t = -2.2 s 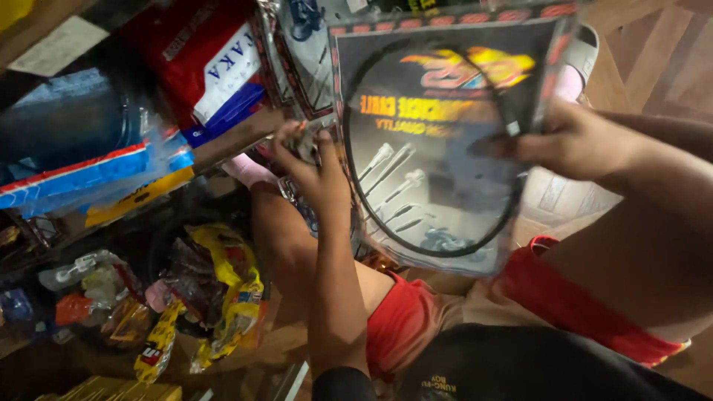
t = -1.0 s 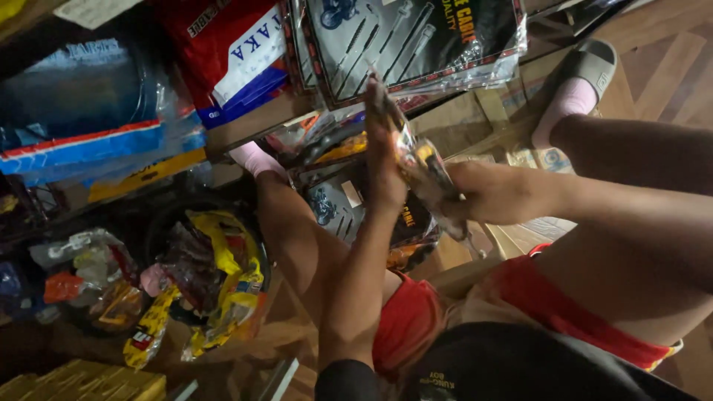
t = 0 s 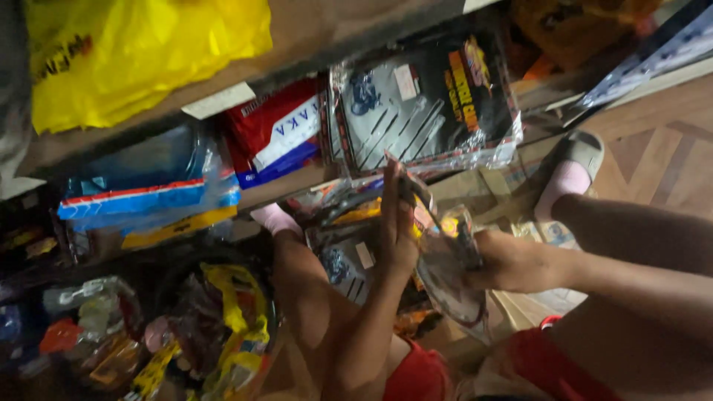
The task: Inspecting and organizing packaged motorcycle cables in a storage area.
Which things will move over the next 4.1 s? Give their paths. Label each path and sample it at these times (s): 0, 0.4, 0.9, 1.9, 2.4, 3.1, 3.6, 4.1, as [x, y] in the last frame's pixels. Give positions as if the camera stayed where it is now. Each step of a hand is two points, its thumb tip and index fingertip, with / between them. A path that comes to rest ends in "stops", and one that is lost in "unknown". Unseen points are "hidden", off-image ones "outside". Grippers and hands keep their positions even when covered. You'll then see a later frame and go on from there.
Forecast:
motorcycle cable packet: [443, 247] [429, 215] [433, 234] [560, 229] [616, 235] [605, 220] [635, 224] [648, 173]
small gray cloth: hidden hidden hidden hidden hidden hidden [490, 314] [428, 286]
left hand: [405, 205]/[400, 169] [468, 270]/[469, 228] [443, 297]/[442, 276] unknown
right hand: [463, 283]/[460, 268] [464, 287]/[447, 272] [465, 296]/[443, 284] [575, 309]/[560, 298] [652, 314]/[610, 263] [670, 279]/[621, 229] outside/[671, 259] outside/[711, 236]

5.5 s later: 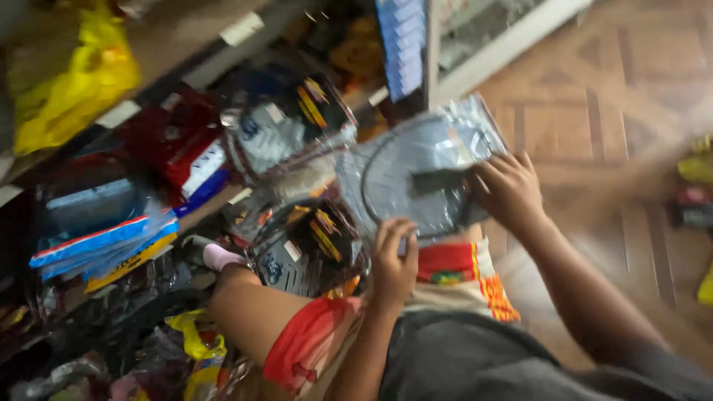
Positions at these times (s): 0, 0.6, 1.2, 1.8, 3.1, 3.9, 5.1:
motorcycle cable packet: [423, 173] [452, 170] stops
small gray cloth: [440, 182] [440, 207] [418, 212] [417, 224] [369, 250] [396, 248] [406, 251]
left hand: [411, 232]/[412, 223] [430, 212]/[430, 208] [400, 224]/[384, 180] [371, 230]/[367, 221] [356, 234]/[357, 217] [370, 231]/[373, 220] [389, 263]/[387, 245]
right hand: [467, 181]/[472, 170] [450, 172]/[451, 188] [456, 203]/[425, 179] [454, 199]/[457, 188] [399, 261]/[390, 226] [418, 225]/[405, 203] [431, 242]/[422, 226]

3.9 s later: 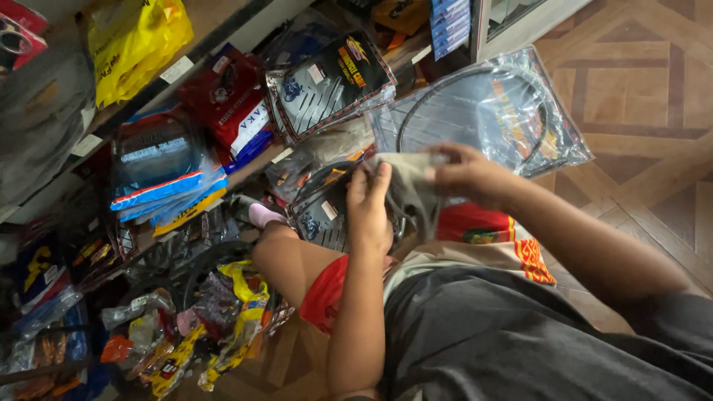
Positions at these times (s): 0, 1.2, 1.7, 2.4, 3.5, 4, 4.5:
motorcycle cable packet: [477, 123] [477, 123] [477, 123] [477, 123] [506, 131] [486, 139] [446, 141]
small gray cloth: [410, 189] [419, 193] [421, 194] [399, 193] [421, 116] [528, 67] [478, 95]
left hand: [386, 168]/[390, 161] [401, 202]/[401, 186] [393, 193]/[395, 187] [404, 196]/[402, 180] [440, 116]/[431, 115] [529, 69]/[523, 43] [531, 148]/[544, 122]
right hand: [433, 168]/[424, 151] [443, 186]/[436, 170] [448, 166]/[450, 160] [431, 207]/[417, 180] [580, 137]/[572, 116] [552, 161]/[541, 120] [548, 135]/[516, 127]

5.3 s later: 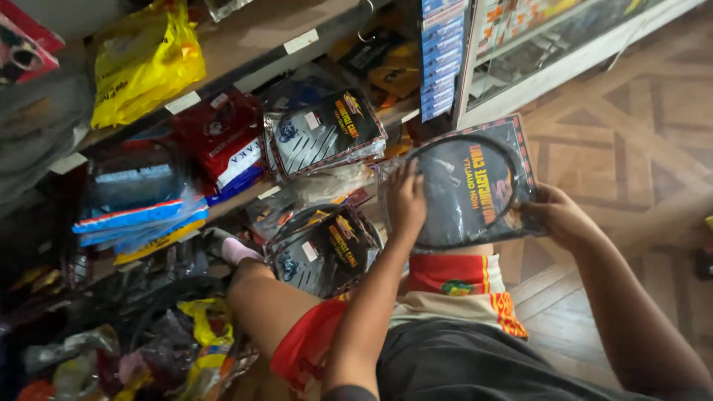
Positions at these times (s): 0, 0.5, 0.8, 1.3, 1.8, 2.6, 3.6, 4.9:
motorcycle cable packet: [459, 187] [441, 189] [448, 184] [448, 184] [443, 179] [472, 167] [461, 198] [404, 206]
small gray cloth: [399, 173] hidden hidden hidden [466, 187] [444, 185] [357, 204] hidden
left hand: [419, 175]/[412, 160] [473, 208]/[484, 185] [410, 206]/[409, 187] [430, 227]/[444, 214] [484, 208]/[501, 184] [465, 210]/[473, 203] [373, 209]/[377, 199] [447, 232]/[471, 209]
right hand: [517, 205]/[509, 193] [501, 208]/[495, 200] [505, 201]/[496, 186] [517, 203]/[510, 190] [504, 204]/[498, 191] [526, 174]/[520, 173] [523, 179]/[512, 159] [486, 190]/[485, 168]

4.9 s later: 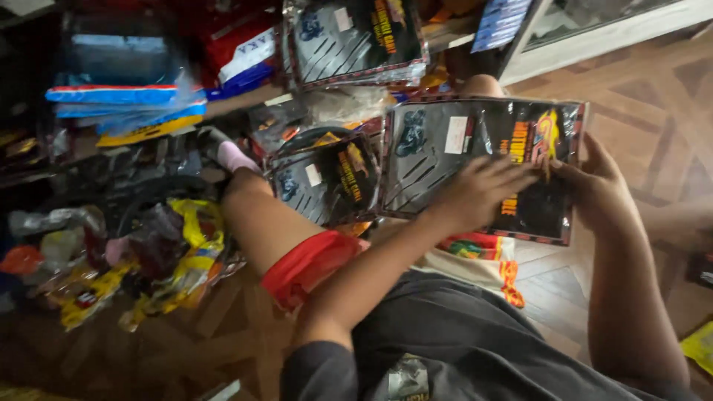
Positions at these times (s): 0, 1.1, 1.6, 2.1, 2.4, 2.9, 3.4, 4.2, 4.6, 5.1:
motorcycle cable packet: [481, 165] [326, 184] [259, 189] stops
motorcycle cable packet: [354, 36] [354, 36] [350, 48] [348, 38] [341, 43] [374, 101] [345, 127] [338, 151] [340, 147] [343, 160]
small gray cloth: hidden hidden [285, 213] [293, 197] [313, 191] hidden hidden hidden hidden hidden
left hand: [491, 195]/[531, 175] [306, 225]/[292, 226] [296, 211]/[287, 209] [304, 199]/[300, 194] [292, 179]/[314, 175] [328, 190]/[320, 167] [269, 197]/[252, 181] [322, 134]/[315, 116] [338, 135]/[321, 107] [366, 129]/[367, 95]
right hand: [559, 157]/[562, 129] [389, 167]/[396, 166] [430, 61]/[448, 66] [440, 52]/[440, 52] [436, 96]/[445, 88] [510, 145]/[489, 123] [427, 146]/[423, 138] [400, 179]/[396, 159] [398, 176]/[393, 169] [398, 193]/[390, 177]

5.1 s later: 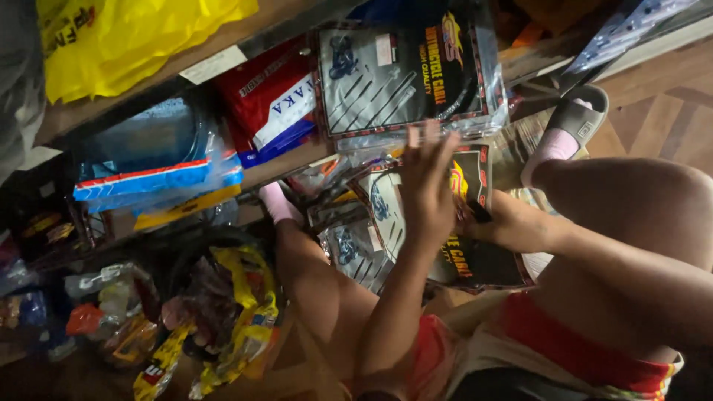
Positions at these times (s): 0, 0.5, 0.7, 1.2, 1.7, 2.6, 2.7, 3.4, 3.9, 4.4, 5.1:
motorcycle cable packet: [440, 221] [453, 189] [460, 196] [491, 183] [449, 214] [489, 179] [481, 207] [429, 190] [436, 202] [446, 221] [444, 188]
small gray cloth: hidden hidden hidden hidden hidden hidden hidden hidden [296, 194] [347, 187] hidden
left hand: [437, 167]/[444, 131] [496, 240]/[521, 226] [507, 268]/[517, 256] [419, 196]/[417, 176] [401, 193]/[413, 179] [427, 194]/[434, 201] [416, 197]/[413, 196] [338, 227]/[327, 211] [348, 196]/[322, 178] [359, 186]/[341, 171] [510, 265]/[520, 249]
right hand: [463, 232]/[452, 212] [516, 187]/[496, 188] [501, 186]/[494, 182] [535, 176]/[531, 162] [494, 266]/[470, 216] [547, 215]/[531, 183] [548, 239]/[525, 206] [573, 190]/[547, 156] [504, 213]/[494, 191] [468, 240]/[453, 206] [527, 208]/[508, 207]

